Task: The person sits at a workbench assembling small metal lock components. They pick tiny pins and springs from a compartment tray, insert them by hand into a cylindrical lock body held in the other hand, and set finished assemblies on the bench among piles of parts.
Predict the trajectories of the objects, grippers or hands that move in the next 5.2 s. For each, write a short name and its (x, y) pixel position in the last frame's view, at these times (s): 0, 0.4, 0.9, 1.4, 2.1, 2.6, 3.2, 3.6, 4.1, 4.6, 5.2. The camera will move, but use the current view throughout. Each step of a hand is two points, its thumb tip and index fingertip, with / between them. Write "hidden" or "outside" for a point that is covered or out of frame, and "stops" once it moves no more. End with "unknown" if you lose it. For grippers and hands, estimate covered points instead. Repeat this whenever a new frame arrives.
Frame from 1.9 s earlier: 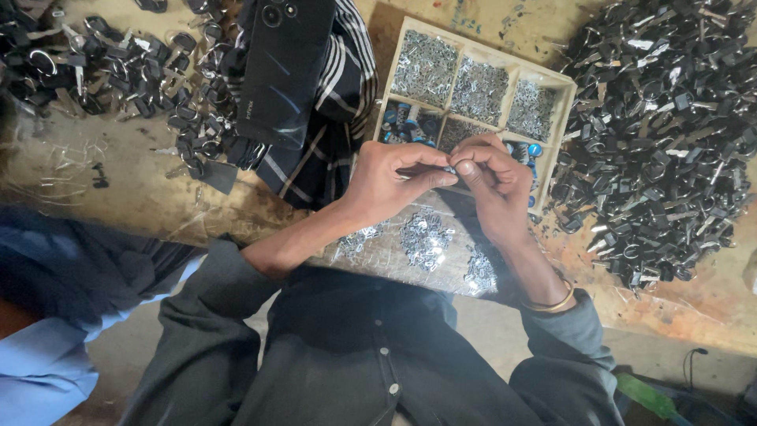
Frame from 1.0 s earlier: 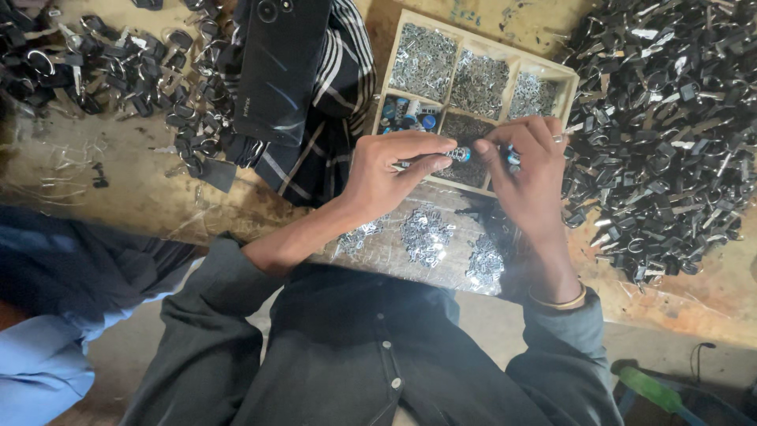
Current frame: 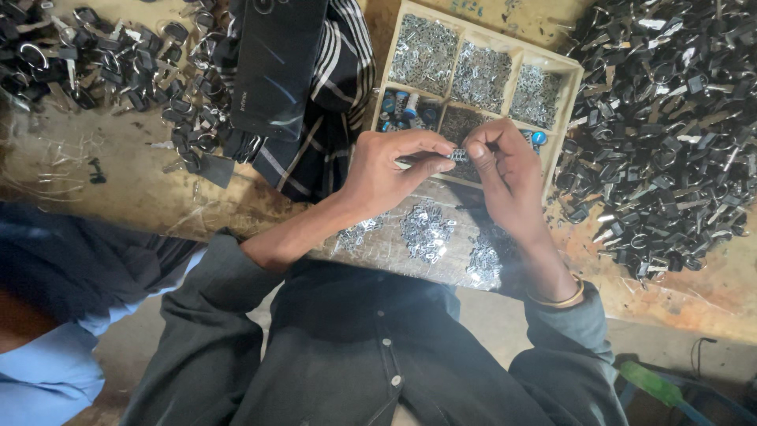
blue-capped lock cylinder: (459, 155) (458, 155) (458, 158) (456, 160) (459, 159) (458, 159) (457, 157) (455, 161) (460, 157) (457, 152) (351, 236)
left hand: (448, 164)/(451, 145) (447, 166)/(449, 147) (448, 169)/(450, 150) (449, 169)/(449, 153) (447, 170)/(447, 153) (448, 167)/(449, 150) (447, 167)/(450, 150) (444, 168)/(449, 154) (445, 167)/(450, 153) (443, 162)/(444, 146) (342, 246)/(335, 232)
right hand: (472, 145)/(473, 147) (469, 146)/(477, 146) (470, 154)/(480, 149) (470, 159)/(476, 150) (473, 154)/(477, 149) (473, 158)/(475, 151) (469, 155)/(472, 146) (466, 157)/(468, 148) (486, 142)/(483, 130) (495, 214)/(499, 206) (373, 267)/(382, 237)

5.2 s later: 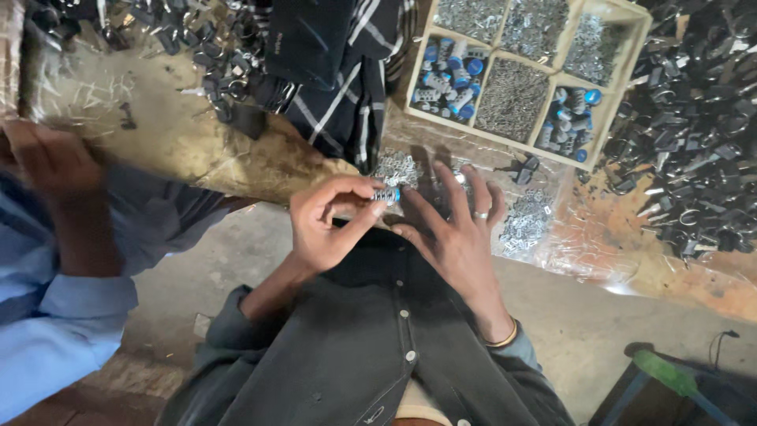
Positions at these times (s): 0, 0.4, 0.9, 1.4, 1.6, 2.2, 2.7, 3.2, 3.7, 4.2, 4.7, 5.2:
blue-capped lock cylinder: (387, 194) (403, 232) (427, 235) (429, 237) (428, 236) (428, 235) (438, 244) (430, 237) (432, 236) (441, 251) (425, 234) (424, 234)
left hand: (376, 205)/(370, 190) (394, 242)/(395, 226) (417, 246)/(419, 231) (418, 248)/(420, 236) (419, 248)/(420, 233) (420, 247)/(421, 231) (427, 256)/(431, 247) (421, 250)/(422, 235) (421, 248)/(423, 233) (430, 261)/(433, 249) (417, 248)/(415, 233) (413, 246)/(415, 231)
right hand: (404, 230)/(416, 199) (426, 247)/(427, 239) (442, 244)/(453, 232) (463, 240)/(466, 225) (482, 239)/(498, 223) (448, 250)/(448, 239) (442, 261)/(448, 246) (465, 259)/(465, 251) (442, 250)/(445, 234) (464, 254)/(471, 244) (464, 262)/(466, 256) (429, 248)/(444, 239)

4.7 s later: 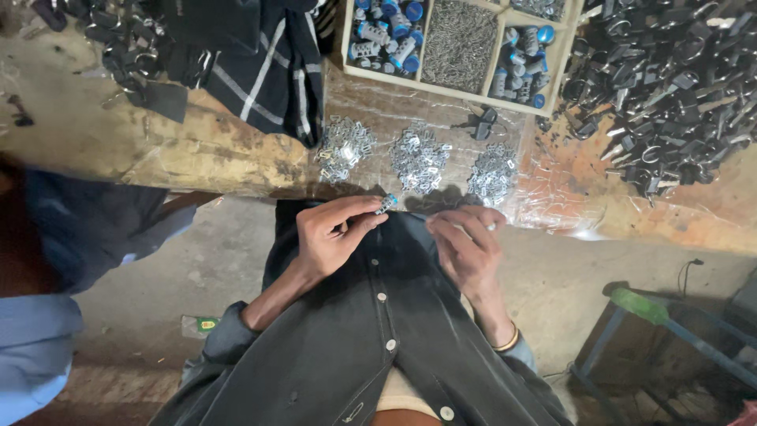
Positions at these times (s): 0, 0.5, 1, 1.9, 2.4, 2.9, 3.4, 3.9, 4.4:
blue-capped lock cylinder: (386, 204) (385, 204) (343, 193) (364, 197) (334, 191) (376, 199) (385, 205) (390, 219) (391, 206)
black-headed keys on a ring: (480, 122) (480, 122) (480, 122) (480, 122) (480, 122) (480, 122) (480, 122) (485, 127) (440, 197)
left hand: (379, 219)/(375, 203) (375, 217)/(375, 202) (336, 208)/(329, 192) (350, 213)/(352, 199) (330, 205)/(321, 192) (369, 211)/(365, 197) (372, 224)/(375, 214) (389, 228)/(388, 210) (389, 217)/(385, 202)
right hand: (430, 227)/(430, 221) (391, 217)/(405, 206) (367, 198)/(372, 169) (371, 215)/(379, 200) (370, 211)/(371, 187) (394, 207)/(397, 202) (388, 223)/(404, 192) (463, 144)/(479, 123) (435, 209)/(441, 188)

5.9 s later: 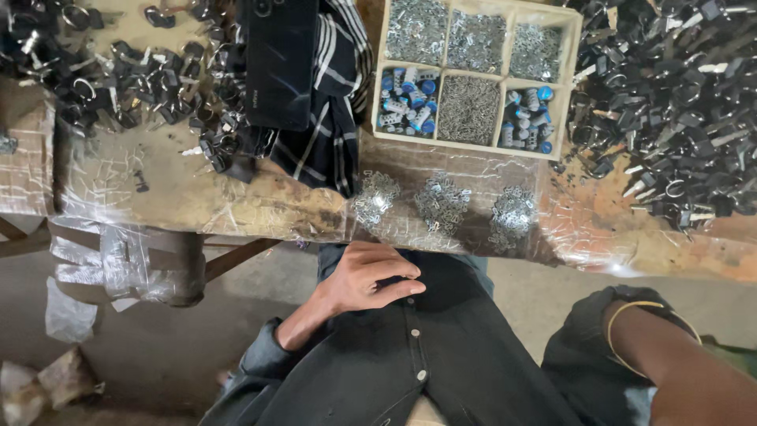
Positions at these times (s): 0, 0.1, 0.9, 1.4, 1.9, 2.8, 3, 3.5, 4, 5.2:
blue-capped lock cylinder: hidden hidden hidden hidden (502, 99) (458, 104) (456, 104) (450, 111) (455, 104) (451, 113)
black-headed keys on a ring: hidden hidden (613, 120) (548, 175) (515, 166) hidden hidden hidden hidden hidden
left hand: (422, 289)/(413, 274) (422, 287)/(413, 272) (475, 171)/(473, 157) (500, 110)/(505, 97) (498, 104)/(497, 91) (449, 116)/(452, 95) (449, 118)/(448, 96) (450, 122)/(443, 101) (447, 118)/(443, 97) (452, 124)/(444, 109)

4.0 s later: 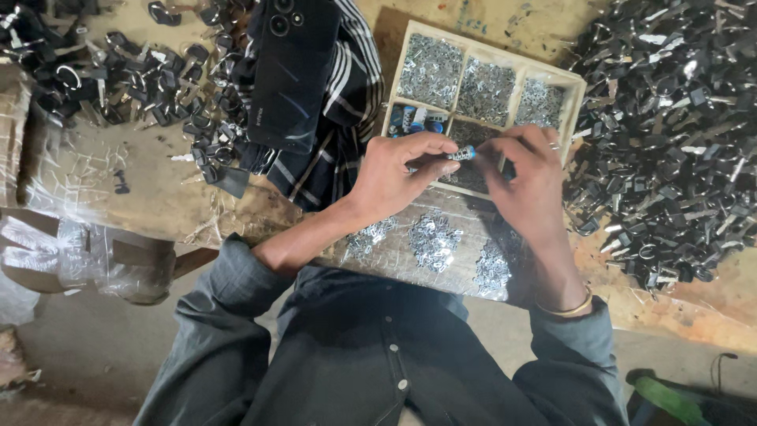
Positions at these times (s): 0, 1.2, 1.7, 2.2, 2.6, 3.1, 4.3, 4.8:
left hand: (452, 166)/(451, 145) (456, 173)/(450, 157) (457, 173)/(452, 157) (454, 172)/(451, 154) (452, 169)/(453, 152) (452, 173)/(457, 154) (449, 173)/(453, 159) (449, 174)/(451, 161)
right hand: (480, 159)/(484, 150) (468, 167)/(463, 155) (470, 167)/(471, 156) (470, 170)/(469, 149) (478, 161)/(485, 154) (472, 166)/(470, 155) (483, 159)/(485, 152) (474, 169)/(475, 157)

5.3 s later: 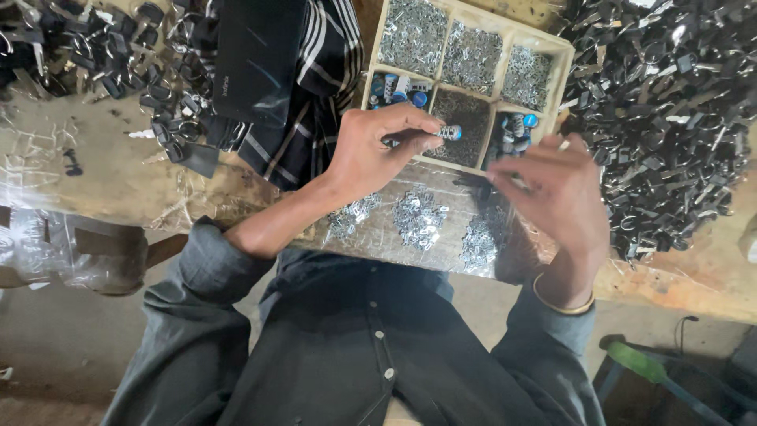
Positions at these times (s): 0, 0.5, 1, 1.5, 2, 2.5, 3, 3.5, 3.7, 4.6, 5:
blue-capped lock cylinder: (450, 133) (426, 168) (388, 264) (388, 258) (389, 254) (378, 252) (362, 247) (394, 258) stops
left hand: (432, 140)/(434, 126) (409, 178)/(410, 162) (380, 274)/(380, 256) (380, 268)/(379, 253) (381, 267)/(378, 252) (370, 264)/(367, 253) (358, 262)/(352, 248) (387, 271)/(385, 256) stops
right hand: (487, 170)/(491, 165) (474, 222)/(482, 214) (435, 279)/(465, 255) (447, 277)/(447, 269) (413, 266)/(422, 259) (393, 258)/(387, 243) (383, 269)/(384, 262) (407, 264)/(412, 260) (406, 269)/(417, 263) (407, 273)/(410, 267) (403, 267)/(419, 256)

